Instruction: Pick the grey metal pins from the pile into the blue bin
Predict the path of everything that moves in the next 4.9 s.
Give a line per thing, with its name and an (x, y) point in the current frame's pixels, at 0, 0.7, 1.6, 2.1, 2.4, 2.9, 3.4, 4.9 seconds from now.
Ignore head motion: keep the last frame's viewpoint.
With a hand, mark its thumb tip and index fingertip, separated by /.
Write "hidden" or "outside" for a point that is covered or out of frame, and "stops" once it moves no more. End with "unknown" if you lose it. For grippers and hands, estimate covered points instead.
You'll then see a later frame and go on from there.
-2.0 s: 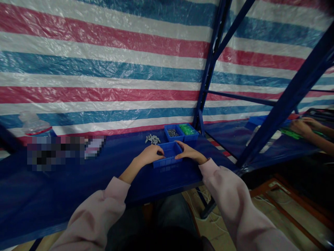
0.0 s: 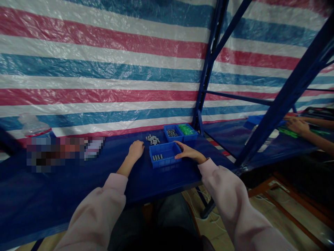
left hand: (143, 147)/(145, 146) (166, 156)/(168, 154) (164, 155)/(165, 159) (153, 138)/(155, 132) (145, 143)/(148, 135) (145, 143)/(148, 142) (156, 136)/(155, 133) (147, 139)/(152, 132)

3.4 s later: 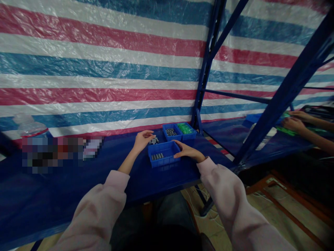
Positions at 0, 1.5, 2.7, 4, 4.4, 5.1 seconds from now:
left hand: (155, 136)/(154, 132) (146, 139)/(151, 131) (151, 139)/(153, 138) (159, 156)/(169, 148) (141, 142)/(143, 131) (146, 141)/(145, 138)

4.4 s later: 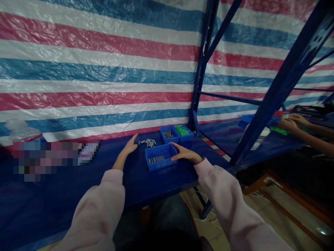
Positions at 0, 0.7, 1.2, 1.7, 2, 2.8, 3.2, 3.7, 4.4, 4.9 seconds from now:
left hand: (138, 145)/(140, 134) (143, 144)/(142, 141) (169, 150)/(170, 149) (167, 158)/(170, 159) (160, 160)/(171, 160) (143, 144)/(146, 137) (143, 147)/(147, 143) (142, 147)/(144, 145) (162, 137)/(159, 133) (170, 156)/(173, 155)

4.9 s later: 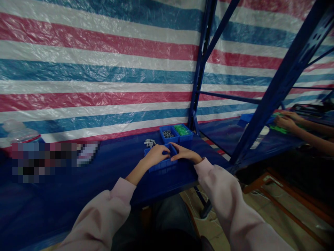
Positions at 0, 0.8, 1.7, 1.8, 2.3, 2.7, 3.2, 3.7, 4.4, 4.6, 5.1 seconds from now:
left hand: (169, 156)/(172, 155) (163, 147)/(164, 150) (147, 148)/(147, 144) (147, 149)/(147, 145) (152, 141)/(151, 136) (172, 151)/(172, 143) (168, 155)/(172, 151) (169, 156)/(174, 157) (148, 138)/(152, 131) (147, 146)/(148, 141) (149, 148)/(150, 146)

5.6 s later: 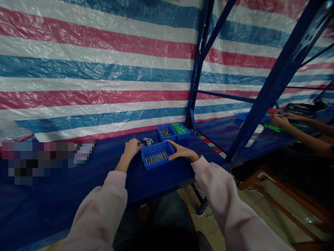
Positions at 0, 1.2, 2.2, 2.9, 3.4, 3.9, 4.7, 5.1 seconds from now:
left hand: (143, 146)/(142, 145) (166, 154)/(172, 157) (145, 144)/(149, 140) (161, 144)/(166, 144) (163, 156)/(171, 158) unknown

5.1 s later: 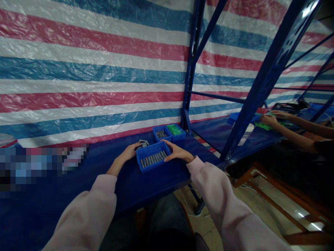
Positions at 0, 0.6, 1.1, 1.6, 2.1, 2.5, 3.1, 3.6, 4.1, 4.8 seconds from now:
grey metal pin: hidden hidden (132, 154) (134, 138) hidden hidden hidden hidden hidden hidden
left hand: (140, 148)/(144, 142) (142, 150)/(146, 147) (130, 157)/(136, 155) (140, 143)/(139, 137) (153, 155)/(152, 156) (149, 156)/(148, 156) (143, 150)/(146, 146) (140, 144)/(141, 140) (147, 152)/(148, 154) (143, 147)/(147, 147)

